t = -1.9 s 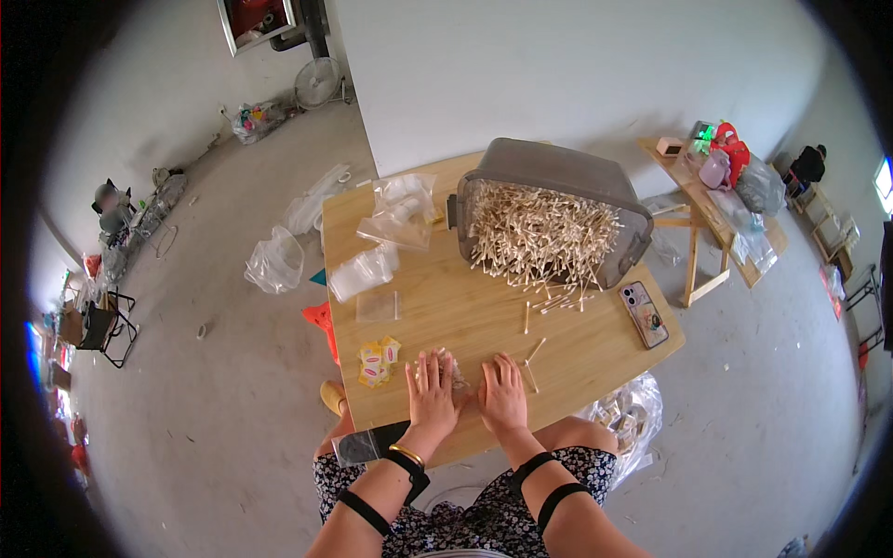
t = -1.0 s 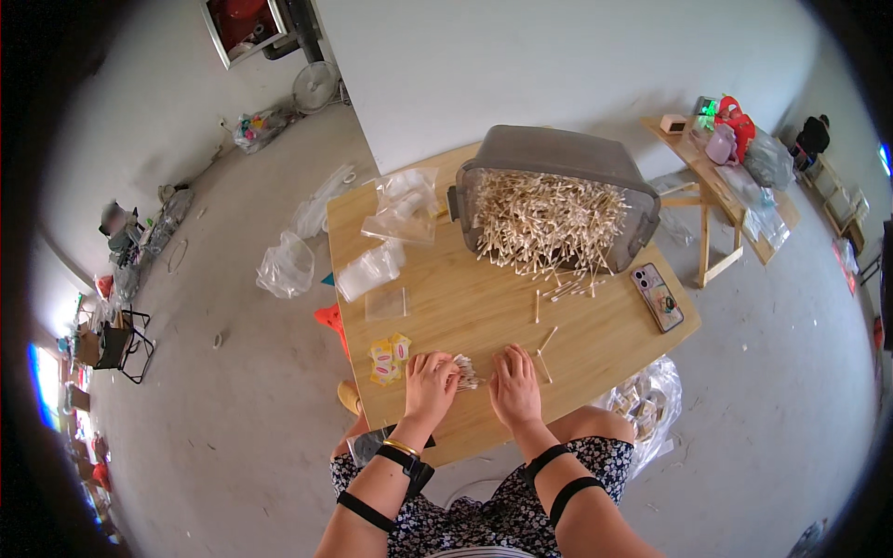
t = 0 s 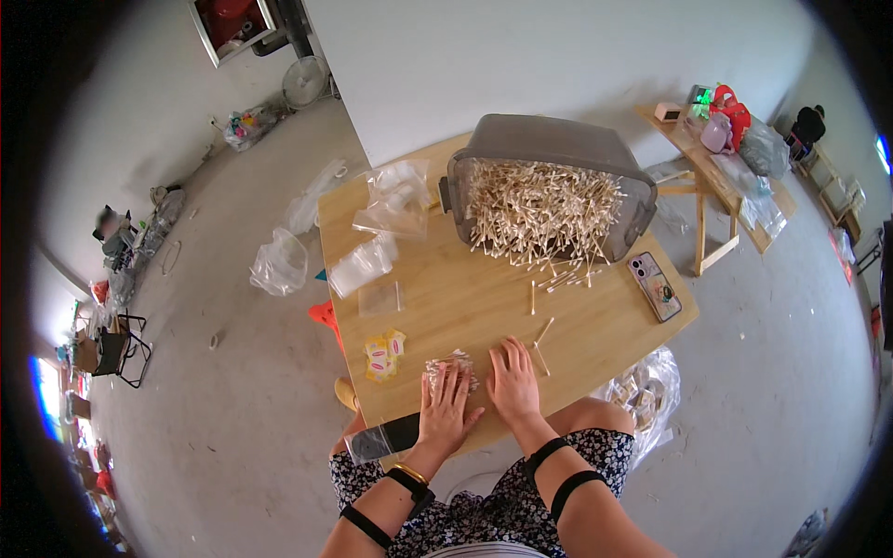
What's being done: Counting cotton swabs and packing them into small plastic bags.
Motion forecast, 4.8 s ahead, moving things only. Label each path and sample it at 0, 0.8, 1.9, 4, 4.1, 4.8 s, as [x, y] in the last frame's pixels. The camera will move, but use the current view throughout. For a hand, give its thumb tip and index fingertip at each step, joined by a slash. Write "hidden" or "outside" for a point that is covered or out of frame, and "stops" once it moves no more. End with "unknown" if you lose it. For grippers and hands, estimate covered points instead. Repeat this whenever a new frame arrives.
large bunch of cotton swabs: [451, 372] [445, 361] stops
left hand: [482, 408]/[462, 367] [481, 405]/[453, 362] [478, 377]/[451, 335] [478, 414]/[448, 372] stops

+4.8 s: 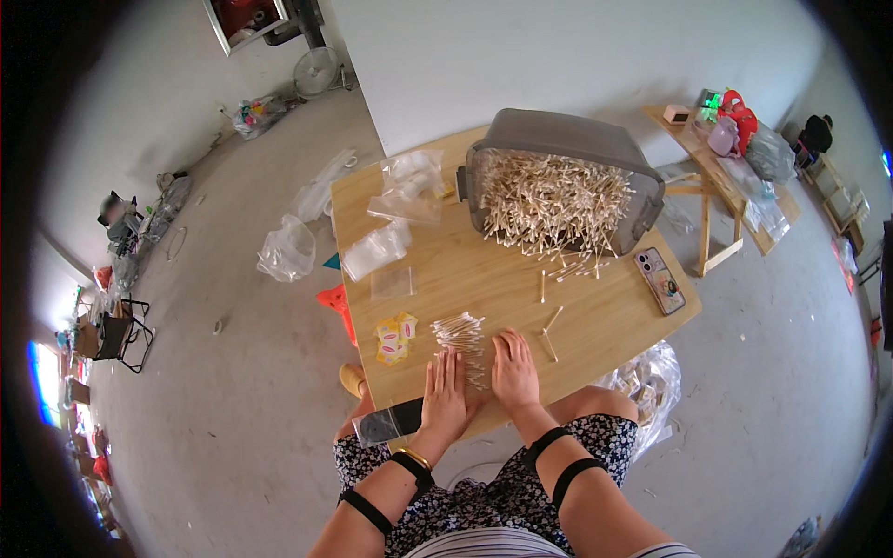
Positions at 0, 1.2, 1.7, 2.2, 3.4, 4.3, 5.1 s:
left hand: [484, 395]/[456, 354] [482, 384]/[457, 344] [483, 371]/[458, 328] [482, 353]/[457, 317] [486, 355]/[461, 314] [464, 361]/[431, 325] [474, 388]/[445, 349]
right hand: [496, 360]/[496, 337] [494, 362]/[496, 339] [494, 360]/[498, 338] [493, 361]/[497, 338] [491, 363]/[494, 337] [497, 356]/[498, 336] [517, 365]/[515, 345]

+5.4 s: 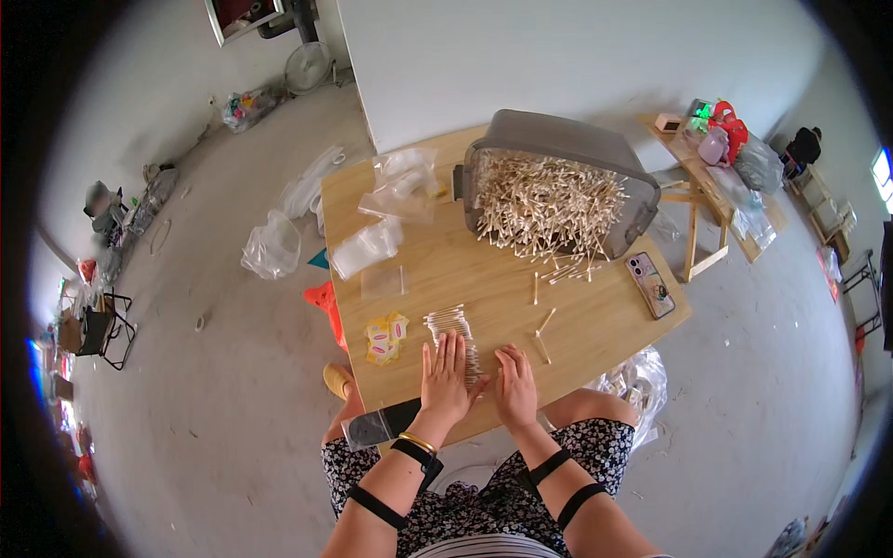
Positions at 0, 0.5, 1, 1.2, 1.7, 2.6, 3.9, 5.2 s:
left hand: [489, 377]/[460, 336] [483, 380]/[455, 342] [481, 417]/[457, 375] [478, 405]/[456, 366] unknown

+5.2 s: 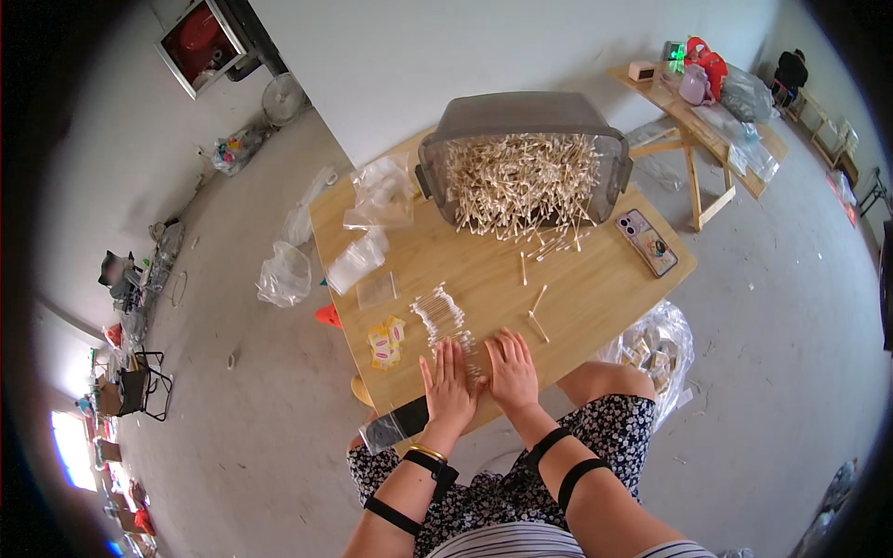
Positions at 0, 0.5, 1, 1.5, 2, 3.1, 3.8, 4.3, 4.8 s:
left hand: [485, 378]/[455, 345] [491, 399]/[461, 362] [490, 393]/[461, 356] [480, 363]/[446, 332] [452, 353]/[424, 326] [426, 299]/[408, 282] [476, 334]/[441, 307] [491, 363]/[455, 329] [494, 386]/[459, 351]
right hand: [489, 365]/[489, 338] [492, 366]/[488, 340] [493, 364]/[490, 338] [494, 363]/[492, 339] [451, 354]/[450, 320] [437, 298]/[430, 276] unknown

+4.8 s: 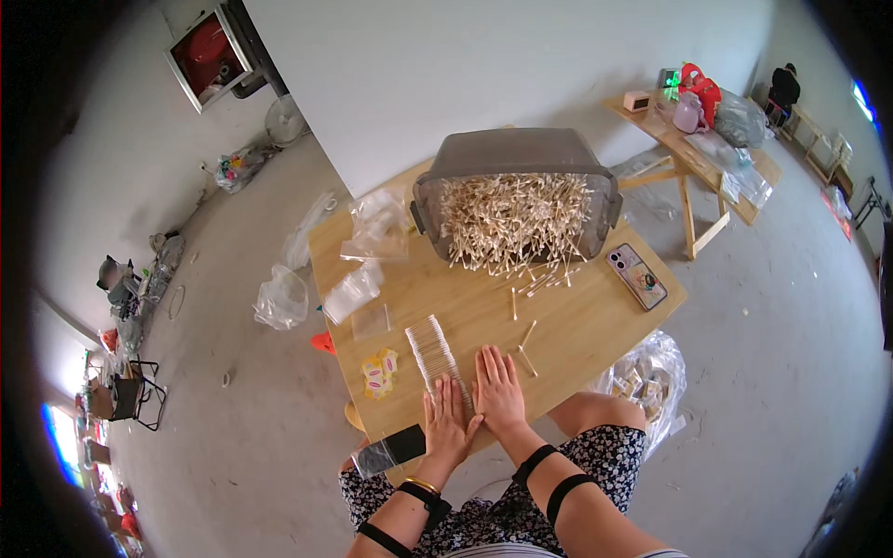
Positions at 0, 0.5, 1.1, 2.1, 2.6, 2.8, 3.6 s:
left hand: [485, 416]/[452, 382] [487, 414]/[457, 382] [444, 432]/[410, 404] [494, 438]/[467, 403] [482, 434]/[449, 400] [481, 434]/[450, 400] [474, 418]/[452, 394]
right hand: [475, 383]/[482, 351] [477, 383]/[486, 351] [533, 375]/[536, 368] [502, 400]/[500, 393] [481, 414]/[481, 407] [490, 407]/[491, 400] [495, 399]/[500, 390]

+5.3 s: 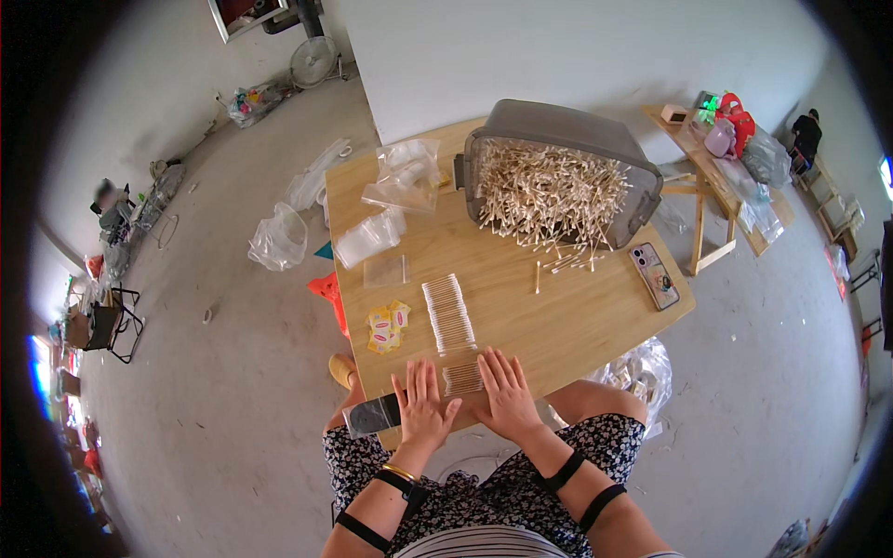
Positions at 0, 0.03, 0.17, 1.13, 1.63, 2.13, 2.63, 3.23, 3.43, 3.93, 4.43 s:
small bunch of cotton swabs: [462, 378] [461, 378] [460, 378] [462, 378] [445, 387] [428, 396] [421, 398] [412, 400] [406, 400] [396, 404] [387, 408]
yellow and pink paper label: hidden hidden hidden hidden [377, 345] [415, 399] [419, 392] [407, 397] [401, 399] [393, 403] [387, 406]
left hand: [463, 398]/[432, 364] [464, 399]/[432, 365] [473, 400]/[438, 363] [430, 372]/[399, 347] [376, 351]/[357, 352] [412, 397]/[407, 389] [411, 383]/[400, 378] [394, 405]/[384, 406] [393, 405]/[388, 406] [357, 399]/[353, 403] [362, 399]/[367, 406]
right hand: [474, 399]/[484, 357] [472, 400]/[483, 357] [462, 402]/[478, 358] [457, 406]/[472, 361] unknown

